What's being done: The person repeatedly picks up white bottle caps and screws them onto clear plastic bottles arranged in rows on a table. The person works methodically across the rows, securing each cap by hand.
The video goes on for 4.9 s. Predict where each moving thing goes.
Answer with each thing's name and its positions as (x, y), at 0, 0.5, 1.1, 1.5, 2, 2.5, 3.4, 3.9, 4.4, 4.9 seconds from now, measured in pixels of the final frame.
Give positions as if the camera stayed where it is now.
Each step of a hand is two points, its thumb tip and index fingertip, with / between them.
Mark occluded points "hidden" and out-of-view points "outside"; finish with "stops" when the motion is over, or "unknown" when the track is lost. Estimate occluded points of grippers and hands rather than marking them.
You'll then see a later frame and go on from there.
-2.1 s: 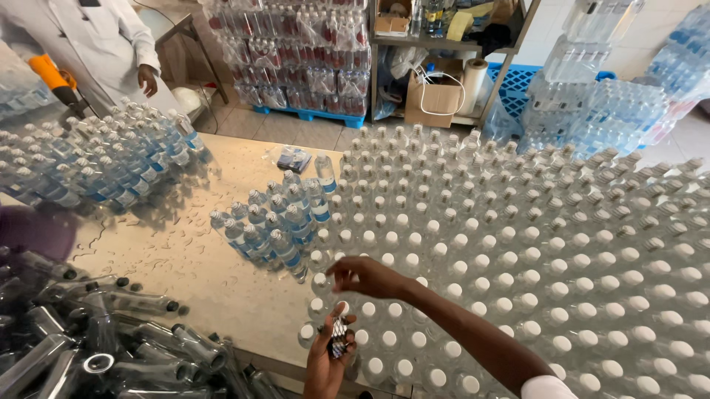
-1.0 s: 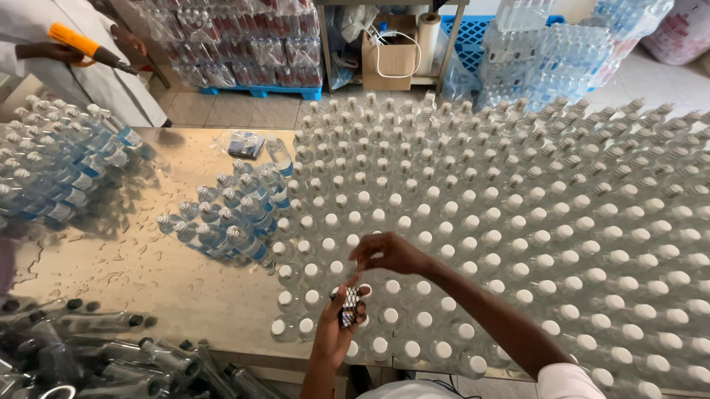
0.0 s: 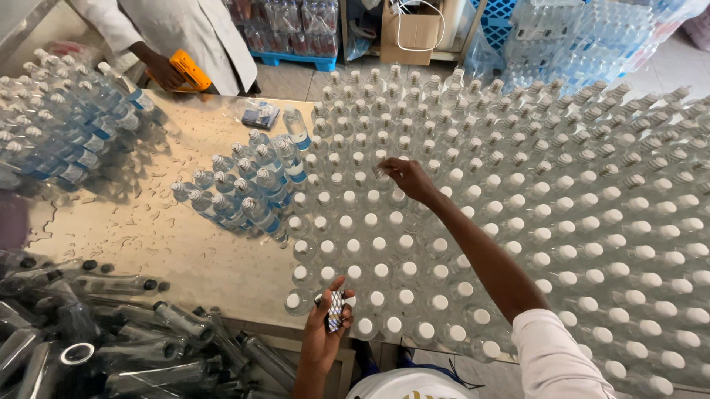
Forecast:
stack of patterned cap seal sleeves: (335, 309) (335, 312) (331, 314) (333, 319) (335, 349) outside (369, 333) (399, 364) (353, 356) (307, 359)
clear printed cap seal sleeve: hidden hidden hidden hidden hidden hidden hidden (419, 359) (369, 240) (343, 199)
left hand: (326, 293)/(342, 280) (328, 295)/(343, 280) (324, 297)/(339, 283) (323, 302)/(337, 289) (322, 335)/(335, 317) outside/(187, 381) (359, 320)/(375, 295) (401, 338)/(412, 333) (345, 340)/(359, 316) (296, 344)/(314, 320)
right hand: (384, 171)/(378, 165) (384, 168)/(385, 169) (382, 168)/(387, 177) (381, 185)/(371, 167) (385, 188)/(374, 167) (274, 356)/(267, 322) (386, 330)/(383, 314) (412, 342)/(403, 331) (369, 229)/(367, 216) (348, 191)/(344, 188)

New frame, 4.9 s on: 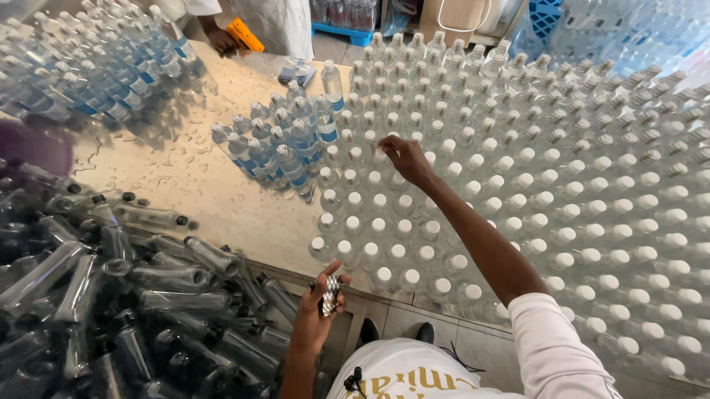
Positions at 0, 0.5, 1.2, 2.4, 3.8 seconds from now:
stack of patterned cap seal sleeves: (330, 295) (330, 290) (327, 287) (327, 286) (403, 300)
clear printed cap seal sleeve: (380, 150) (381, 147) (383, 149) (381, 152) (487, 152)
left hand: (322, 278)/(338, 263) (322, 274)/(339, 259) (320, 272)/(336, 257) (318, 271)/(335, 256) (403, 281)/(412, 279)
right hand: (383, 147)/(380, 145) (388, 145)/(382, 144) (388, 146)/(385, 147) (383, 161)/(373, 151) (413, 280)/(406, 269)

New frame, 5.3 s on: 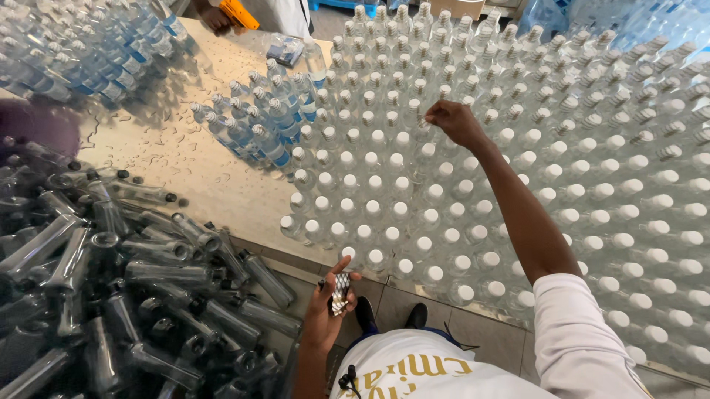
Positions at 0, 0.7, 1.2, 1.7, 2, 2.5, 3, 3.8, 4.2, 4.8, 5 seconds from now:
stack of patterned cap seal sleeves: (339, 293) (338, 293) (347, 285) (357, 297) (357, 296) (339, 294) (325, 298) (328, 298) (330, 300) (341, 289) (361, 277)
clear printed cap seal sleeve: hidden hidden hidden hidden (357, 284) (352, 152) (351, 140) (357, 140) (358, 136) (373, 135) (373, 135)
left hand: (330, 277)/(348, 258) (327, 280)/(344, 259) (336, 272)/(354, 259) (353, 277)/(364, 271) (354, 277)/(368, 269) (330, 280)/(349, 259) (313, 283)/(333, 262) (316, 284)/(335, 264) (319, 286)/(339, 268) (333, 273)/(353, 256) (352, 262)/(374, 245)
right hand: (426, 120)/(428, 118) (425, 129)/(420, 117) (359, 271)/(339, 263) (357, 281)/(351, 272) (367, 270)/(352, 264) (378, 140)/(377, 133) (381, 133)/(375, 126) (379, 141)/(372, 117) (378, 143)/(381, 133) (377, 163)/(373, 143) (369, 268)/(358, 245)

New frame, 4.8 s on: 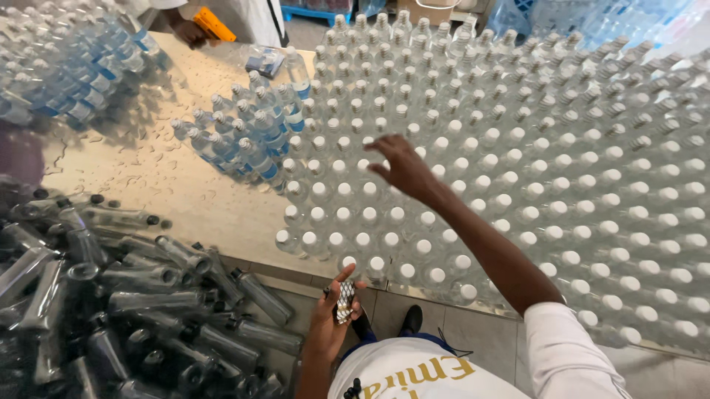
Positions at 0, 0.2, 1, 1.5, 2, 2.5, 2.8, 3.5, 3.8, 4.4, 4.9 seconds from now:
stack of patterned cap seal sleeves: (344, 300) (363, 287) (395, 296) (367, 288) (390, 273) (392, 273) (393, 271) (396, 269) (390, 274) (310, 302) (213, 345)
clear printed cap seal sleeve: hidden hidden (416, 270) (457, 120) (457, 116) (452, 116) (455, 118) (455, 128) (455, 128) hidden hidden
left hand: (335, 285)/(352, 266) (354, 272)/(372, 253) (396, 276)/(416, 271) (359, 271)/(376, 256) (383, 254)/(394, 242) (384, 254)/(395, 242) (385, 252)/(395, 242) (387, 251)/(396, 240) (381, 257)/(391, 244) (298, 288)/(317, 269) (191, 336)/(214, 306)
right hand: (369, 170)/(364, 150) (372, 277)/(359, 254) (421, 270)/(419, 259) (461, 114)/(460, 111) (461, 114)/(460, 110) (456, 112)/(457, 112) (459, 114)/(456, 115) (458, 131)/(457, 132) (460, 135)/(453, 113) (374, 214)/(364, 193) (254, 273)/(265, 236)

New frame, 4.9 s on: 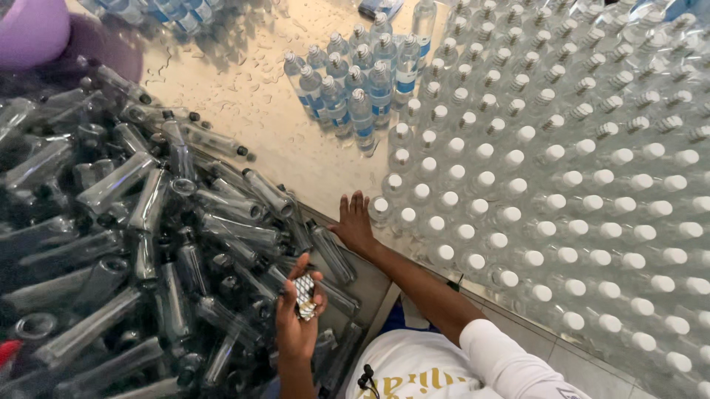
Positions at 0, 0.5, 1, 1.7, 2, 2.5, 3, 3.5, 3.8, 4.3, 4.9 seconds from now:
stack of patterned cap seal sleeves: (304, 296) (354, 264) (468, 292) (487, 275) (463, 265) (435, 273) (437, 271) (430, 274) (430, 276) (422, 281) (440, 288)
clear printed cap seal sleeve: hidden hidden hidden (522, 256) (539, 137) (524, 121) (529, 126) (525, 129) (529, 130) (522, 126) (545, 128)
left hand: (288, 284)/(305, 258) (342, 245)/(361, 229) (479, 273)/(491, 258) (495, 251)/(509, 245) (463, 247)/(475, 232) (433, 256)/(444, 239) (434, 253)/(446, 237) (426, 258)/(439, 241) (427, 260)/(439, 242) (418, 264)/(431, 246) (439, 267)/(445, 270)
right hand: (326, 227)/(343, 194) (407, 248)/(405, 245) (488, 281)/(487, 269) (514, 251)/(506, 236) (534, 139)/(532, 128) (524, 121)/(521, 114) (532, 122)/(527, 118) (523, 132)/(516, 130) (520, 135)/(519, 133) (516, 135)/(515, 121) (447, 268)/(435, 257)

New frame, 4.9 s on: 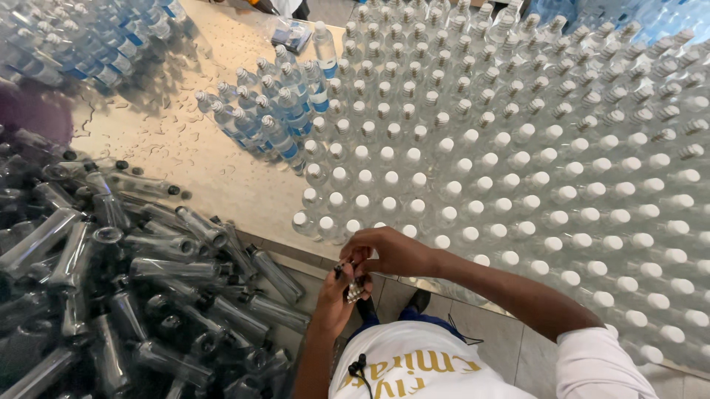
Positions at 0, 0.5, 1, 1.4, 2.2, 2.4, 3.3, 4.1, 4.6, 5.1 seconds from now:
stack of patterned cap seal sleeves: (354, 288) (350, 287) (326, 289) (320, 294) (319, 293) (320, 294) (335, 293) (346, 271) (335, 281) (334, 280)
clear printed cap seal sleeve: hidden (354, 266) (357, 148) stops
clear printed cap seal sleeve: hidden hidden hidden hidden hidden hidden hidden (369, 170) (385, 149) (386, 151)
left hand: (349, 268)/(360, 271) (345, 265)/(362, 260) (315, 272)/(336, 253) (306, 280)/(328, 259) (308, 278)/(329, 259) (309, 278)/(330, 258) (327, 271)/(345, 266) (337, 251)/(358, 238) (325, 263)/(347, 247) (325, 262)/(346, 246)
right hand: (355, 268)/(341, 260) (361, 257)/(342, 251) (360, 146)/(356, 141) (365, 146)/(360, 144) (365, 159)/(353, 137) (365, 158)/(352, 135) (341, 275)/(326, 269) (375, 173)/(370, 163) (386, 155)/(383, 145) (392, 158)/(378, 145)

